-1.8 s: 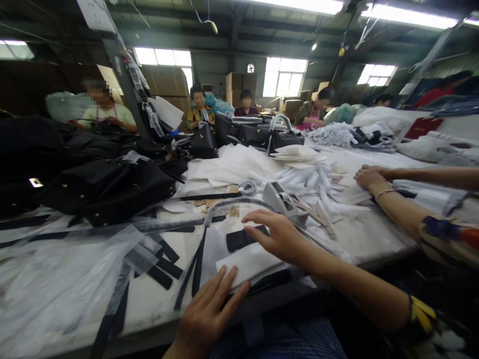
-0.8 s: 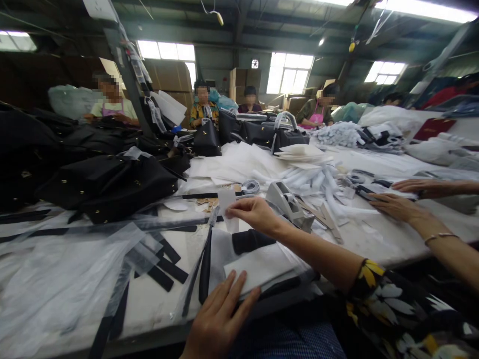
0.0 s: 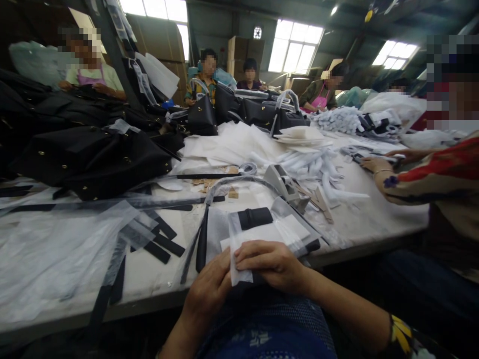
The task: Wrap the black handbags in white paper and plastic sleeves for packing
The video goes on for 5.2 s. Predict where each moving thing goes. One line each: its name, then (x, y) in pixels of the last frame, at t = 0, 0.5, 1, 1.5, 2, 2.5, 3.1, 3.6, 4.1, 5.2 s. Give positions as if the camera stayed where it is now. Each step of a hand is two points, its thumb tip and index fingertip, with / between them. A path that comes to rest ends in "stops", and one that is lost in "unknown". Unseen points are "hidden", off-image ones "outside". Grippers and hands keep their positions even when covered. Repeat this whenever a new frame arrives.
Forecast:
translucent white paper strip: (239, 254) (238, 247) (237, 253) (239, 259) (233, 247) (239, 266) (256, 329) (235, 313) (248, 272) (233, 245)
left hand: (232, 276)/(240, 263) (229, 278)/(242, 264) (228, 279)/(241, 266) (227, 279)/(242, 268) (228, 275)/(242, 263) (233, 275)/(242, 262) (225, 276)/(241, 268) (225, 276)/(239, 267) (224, 276)/(237, 270) (218, 270)/(237, 252)
right hand: (252, 267)/(237, 271) (251, 278)/(247, 278) (227, 223)/(226, 227) (229, 217)/(228, 220) (234, 219)/(225, 215) (251, 287)/(240, 288) (257, 323)/(243, 314) (241, 343)/(233, 336) (244, 260)/(233, 259) (230, 233)/(225, 214)

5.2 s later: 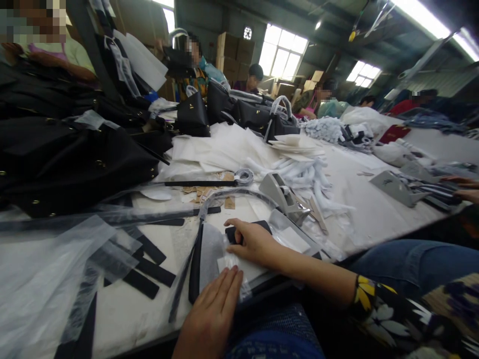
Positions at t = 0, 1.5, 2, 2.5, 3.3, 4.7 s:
right hand: (229, 252)/(223, 230) (311, 224)/(311, 228) (318, 230)/(311, 230) (234, 262)/(236, 259) (223, 252)/(226, 235) (242, 220)/(241, 216)

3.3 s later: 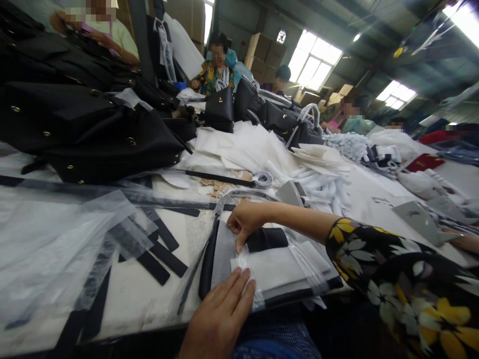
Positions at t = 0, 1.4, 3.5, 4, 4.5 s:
black handbag wrapped in white paper: (263, 261) (263, 261) hidden (286, 266) (297, 286)
coiled strap in plastic sleeve: (263, 179) (263, 179) hidden hidden (333, 222)
right hand: (238, 252)/(241, 235) (262, 223)/(260, 218) unknown

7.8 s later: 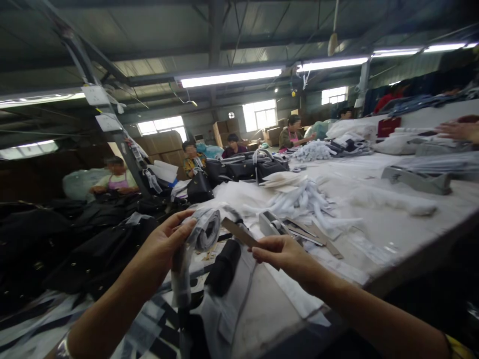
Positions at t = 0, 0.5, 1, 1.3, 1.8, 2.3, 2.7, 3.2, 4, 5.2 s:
black handbag wrapped in white paper: (223, 289) (215, 300) (214, 300) (211, 304) (216, 302) (211, 301) (207, 305) (205, 313) (218, 311) (224, 291)
coiled strap in plastic sleeve: (207, 229) (205, 231) (200, 229) (203, 229) (211, 224) (211, 224) (212, 225) (207, 228) (214, 222) (206, 227)
brown cardboard strip: (239, 233) (218, 236) (221, 243) (221, 244) (213, 228) (199, 224) (204, 227) (196, 232) hidden (201, 232)
left hand: (201, 220)/(198, 213) (202, 223)/(203, 213) (205, 230)/(207, 217) (204, 228)/(205, 217) (205, 225)/(188, 204) (204, 226)/(206, 220) (202, 229)/(205, 223) (198, 230)/(196, 237) (202, 254)/(200, 223) (203, 237)/(192, 222)
right hand: (252, 251)/(251, 256) (217, 240)/(217, 250) (208, 227)/(203, 234) (205, 223)/(203, 235) (212, 221)/(208, 229) (216, 231)/(207, 229) (213, 227)/(209, 235) (206, 230)/(204, 240) (208, 234)/(200, 238) (297, 229)/(294, 233)

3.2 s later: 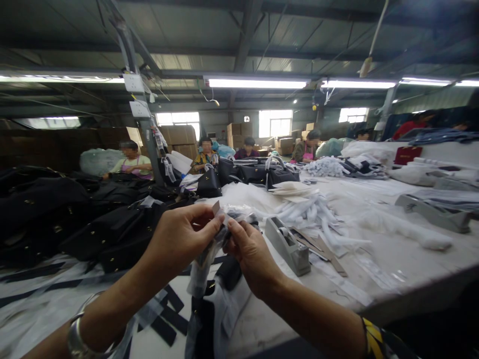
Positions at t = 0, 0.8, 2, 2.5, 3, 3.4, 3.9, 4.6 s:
black handbag wrapped in white paper: (223, 294) (235, 295) (243, 276) (243, 277) (236, 290) (240, 291) (239, 291) (230, 299)
brown cardboard strip: (220, 221) hidden (223, 223) (224, 224) (223, 226) (225, 230) (226, 228) (221, 230)
left hand: (227, 219)/(220, 225) (225, 241)/(224, 214) (228, 226)/(214, 212) (231, 225)/(217, 213) (231, 231)/(221, 218) (230, 229)/(220, 218) (229, 228)/(219, 218) (229, 238)/(221, 223)
right hand: (231, 220)/(226, 230) (235, 224)/(226, 227) (307, 238)/(303, 242) (291, 250)/(287, 253) (234, 229)/(233, 245) (233, 228)/(238, 252) (249, 231)/(246, 216) (232, 224)/(230, 217)

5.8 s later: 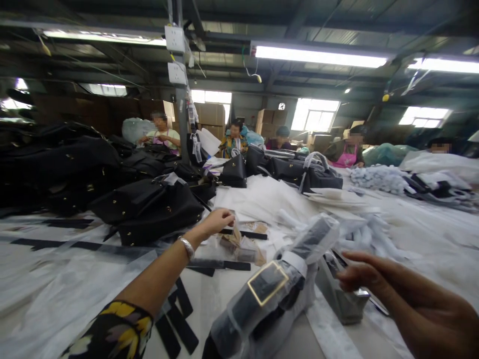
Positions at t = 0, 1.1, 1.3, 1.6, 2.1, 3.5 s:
brown hang tag with string: (234, 235) (340, 224) (384, 329) hidden outside outside
left hand: (238, 217)/(236, 218) (320, 133)/(334, 106) (368, 238)/(367, 216) unknown
right hand: (354, 267)/(345, 250) (316, 247)/(289, 199) (340, 328)/(298, 279) unknown

